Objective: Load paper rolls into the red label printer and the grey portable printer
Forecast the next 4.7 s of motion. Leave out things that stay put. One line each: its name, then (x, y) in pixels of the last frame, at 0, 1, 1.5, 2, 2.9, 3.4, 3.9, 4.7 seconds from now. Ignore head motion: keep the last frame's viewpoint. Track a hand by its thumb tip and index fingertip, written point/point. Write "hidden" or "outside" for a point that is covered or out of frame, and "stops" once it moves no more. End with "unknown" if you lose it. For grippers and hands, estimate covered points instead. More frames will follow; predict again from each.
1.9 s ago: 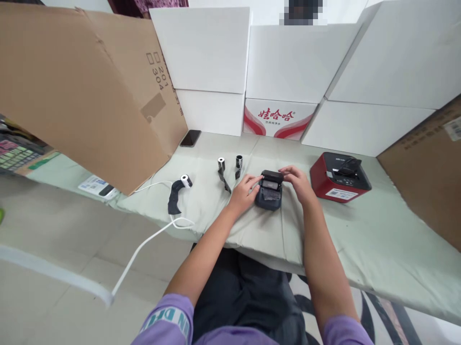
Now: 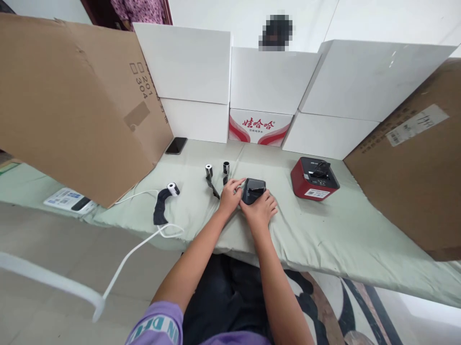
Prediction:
grey portable printer: (254, 192) (281, 169) stops
red label printer: (315, 179) (315, 179) (315, 179) (317, 177) (268, 186) (258, 184) (257, 186) (257, 188)
left hand: (238, 189)/(246, 179) (241, 190)/(248, 182) (241, 190)/(247, 182) (304, 183)/(296, 173) (258, 196)/(250, 179) (246, 190)/(243, 178) (243, 184)/(244, 171) (242, 185)/(244, 172)
right hand: (242, 198)/(264, 190) (272, 173)/(291, 167) (275, 177)/(294, 166) unknown

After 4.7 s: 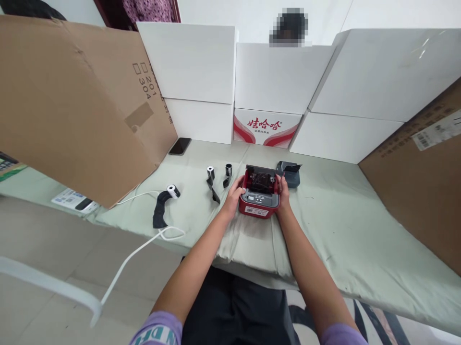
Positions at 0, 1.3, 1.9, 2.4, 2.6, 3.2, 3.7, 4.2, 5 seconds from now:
white paper roll with wide black tail: (169, 195) (169, 195) (169, 195) (169, 195) (171, 188) (180, 169) (236, 159) (263, 173) (230, 170)
dark paper roll with long black tail: hidden (264, 181) (221, 164) (192, 186) stops
left hand: (244, 190)/(246, 176) (255, 185)/(256, 187) (221, 168)/(218, 152) (199, 185)/(193, 179) (184, 172)/(181, 172) (180, 168)/(176, 163) (225, 156)/(230, 164) (257, 170)/(260, 176) (229, 166)/(240, 172)

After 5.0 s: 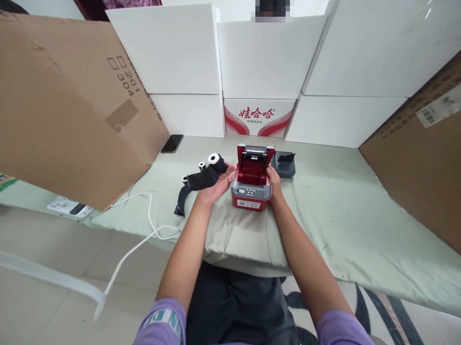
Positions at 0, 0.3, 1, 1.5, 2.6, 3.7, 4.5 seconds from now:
red label printer: (252, 182) (252, 183) (252, 183) (252, 183) (253, 187) (253, 185) (338, 170)
white paper roll with wide black tail: (215, 164) (249, 173) (252, 176) (251, 179) (250, 180) hidden hidden
left hand: (217, 160)/(230, 166) (246, 172)/(245, 167) (251, 173)/(248, 169) (252, 180)/(248, 173) (250, 192)/(251, 193) (240, 180)/(239, 165) (328, 159)/(318, 151)
right hand: (267, 167)/(263, 168) (267, 166)/(263, 169) (267, 167)/(263, 168) (267, 166)/(263, 168) (279, 162)/(272, 162) (262, 190)/(268, 175) (360, 173)/(355, 165)

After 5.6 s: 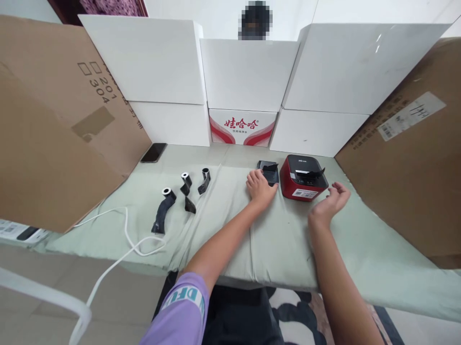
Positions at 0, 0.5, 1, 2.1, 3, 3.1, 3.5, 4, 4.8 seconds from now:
grey portable printer: (268, 173) (257, 179) (232, 194) (231, 198) stops
small white paper roll with black tail: hidden hidden hidden hidden hidden hidden (233, 191) (233, 189) (198, 157)
left hand: (275, 182)/(263, 171) (265, 191)/(249, 169) (242, 207)/(223, 186) (230, 197)/(224, 192) (229, 197)/(225, 193) (229, 198)/(226, 194) (228, 199)/(226, 193) (225, 198)/(224, 191) (230, 196)/(223, 193)
right hand: (335, 190)/(335, 184) (299, 193)/(299, 185) (244, 188)/(240, 182) (249, 188)/(251, 181) (249, 188)/(251, 183) (249, 190)/(249, 184) (246, 187)/(245, 177) (238, 191)/(237, 189) (204, 160)/(201, 150)

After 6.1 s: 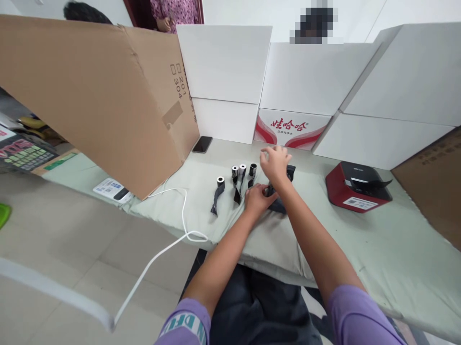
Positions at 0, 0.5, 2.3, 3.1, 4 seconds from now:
dark paper roll with long black tail: (220, 184) (220, 184) (275, 179) (282, 184) (281, 187)
right hand: (263, 154)/(262, 152) (297, 173)/(293, 166) (276, 183)/(275, 174) (283, 184)/(281, 177) (289, 180)/(289, 167)

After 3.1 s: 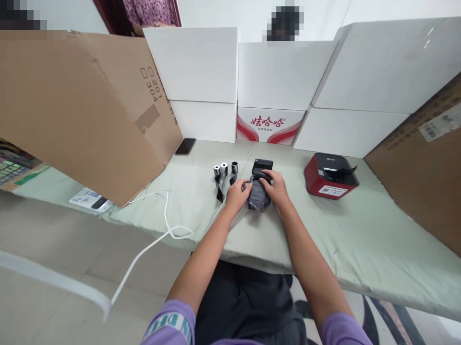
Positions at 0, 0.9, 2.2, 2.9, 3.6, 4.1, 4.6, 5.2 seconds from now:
grey portable printer: (261, 186) (259, 190) (255, 192) (255, 186) (285, 165) (289, 165) (299, 162) (299, 162)
right hand: (261, 178)/(260, 172) (267, 175)/(267, 162) (263, 182)/(264, 171) (250, 194)/(272, 182) (282, 172)/(301, 165) (284, 173)/(304, 166) (312, 178)/(349, 170) (315, 177)/(357, 173)

